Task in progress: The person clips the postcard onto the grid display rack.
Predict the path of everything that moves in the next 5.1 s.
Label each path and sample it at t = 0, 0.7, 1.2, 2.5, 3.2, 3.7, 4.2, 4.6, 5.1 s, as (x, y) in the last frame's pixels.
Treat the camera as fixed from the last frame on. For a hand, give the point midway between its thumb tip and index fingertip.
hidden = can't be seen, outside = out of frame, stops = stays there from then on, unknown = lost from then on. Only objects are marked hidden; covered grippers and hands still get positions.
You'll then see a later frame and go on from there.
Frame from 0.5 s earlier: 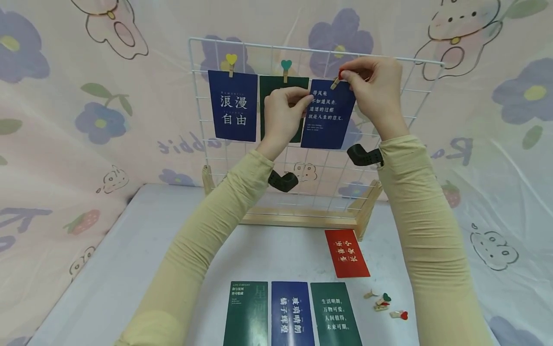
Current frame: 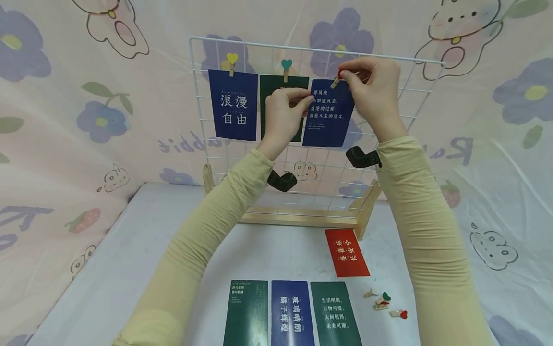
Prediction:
left hand: (316, 93) (315, 98) (312, 103) (308, 121) (304, 154) (303, 190) (307, 218) (309, 228) (318, 236)
right hand: (345, 65) (349, 66) (354, 76) (349, 111) (346, 149) (346, 184) (354, 210) (360, 228) (371, 249)

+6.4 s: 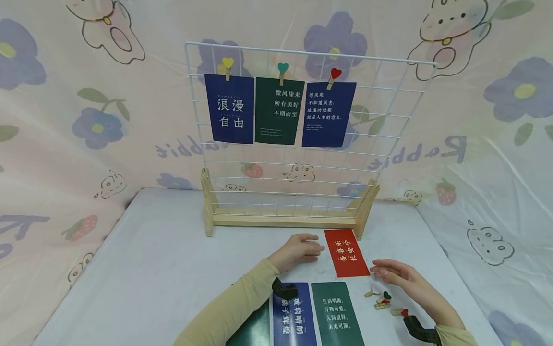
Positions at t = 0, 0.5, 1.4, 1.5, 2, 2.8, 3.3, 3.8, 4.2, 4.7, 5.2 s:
left hand: (324, 245) (325, 244) (330, 240) (330, 240) (329, 240) (336, 248) stops
right hand: (381, 268) (379, 271) (381, 274) (381, 275) (383, 275) (384, 278) (380, 281) (376, 287) stops

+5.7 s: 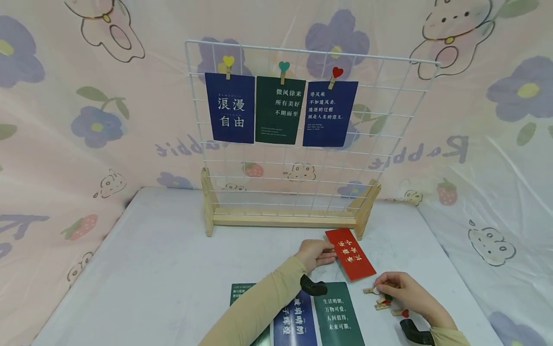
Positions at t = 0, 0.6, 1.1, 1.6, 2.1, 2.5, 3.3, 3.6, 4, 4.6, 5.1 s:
red postcard: (350, 255) (349, 254) (346, 255) (342, 251) (341, 238) (344, 234) (341, 224) (339, 222) (337, 219) (334, 212) (333, 203)
white heart wooden clip: (371, 290) (372, 289) (373, 289) (373, 290) (374, 286) (376, 283) (374, 268) (372, 265) (369, 257) (364, 243) (362, 229)
left hand: (337, 247) (336, 247) (333, 247) (329, 242) (330, 231) (332, 225) (328, 217) (326, 215) (324, 211) (321, 202) (318, 192)
right hand: (379, 289) (380, 289) (380, 288) (380, 288) (381, 285) (382, 281) (379, 265) (379, 259) (375, 254) (369, 239) (365, 224)

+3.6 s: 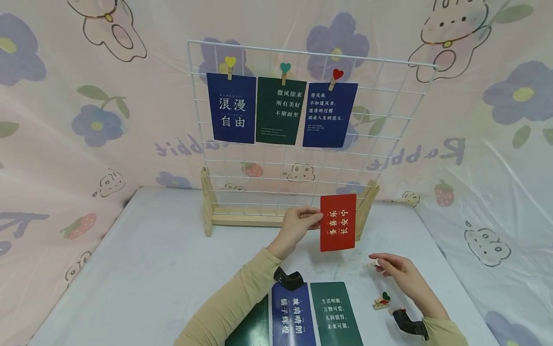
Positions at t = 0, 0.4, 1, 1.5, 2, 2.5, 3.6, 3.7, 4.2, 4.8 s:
red postcard: (338, 222) (336, 219) (333, 212) (332, 203) (337, 196) (347, 182) (364, 153) (367, 150) (372, 142) (371, 129)
white heart wooden clip: (371, 264) (367, 256) (363, 243) (361, 229) (364, 213) (365, 199) (377, 167) (378, 163) (384, 145) (389, 124)
left hand: (325, 215) (324, 211) (320, 202) (318, 192) (322, 184) (333, 172) (349, 140) (351, 138) (356, 130) (357, 116)
right hand: (377, 258) (373, 254) (368, 239) (363, 224) (369, 208) (372, 193) (384, 162) (386, 158) (394, 137) (403, 117)

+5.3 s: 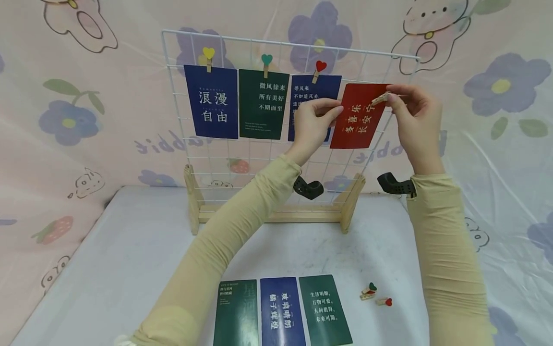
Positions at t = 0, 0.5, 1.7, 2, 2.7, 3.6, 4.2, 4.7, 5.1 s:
white heart wooden clip: (380, 99) (384, 81) (370, 80) stops
left hand: (346, 104) (346, 103) (348, 103) (347, 103) (345, 108) (326, 132) (285, 162) (267, 184) (257, 202)
right hand: (393, 88) (395, 68) (382, 63) (379, 64) (383, 66) (378, 110) (368, 143) (360, 162) (362, 178)

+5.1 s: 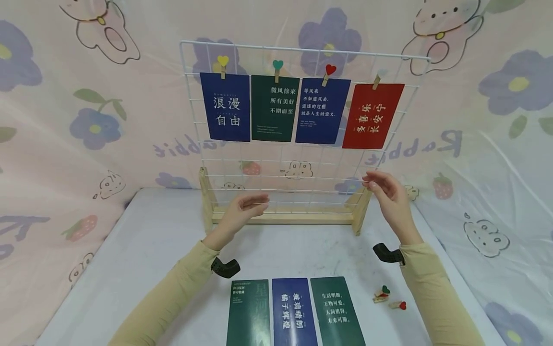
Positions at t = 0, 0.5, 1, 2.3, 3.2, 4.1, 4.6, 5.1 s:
left hand: (268, 203) (255, 224) (243, 246) (229, 268) (235, 288) (235, 291) (234, 288) (233, 281)
right hand: (372, 179) (368, 201) (369, 220) (386, 263) (389, 270) (390, 274) stops

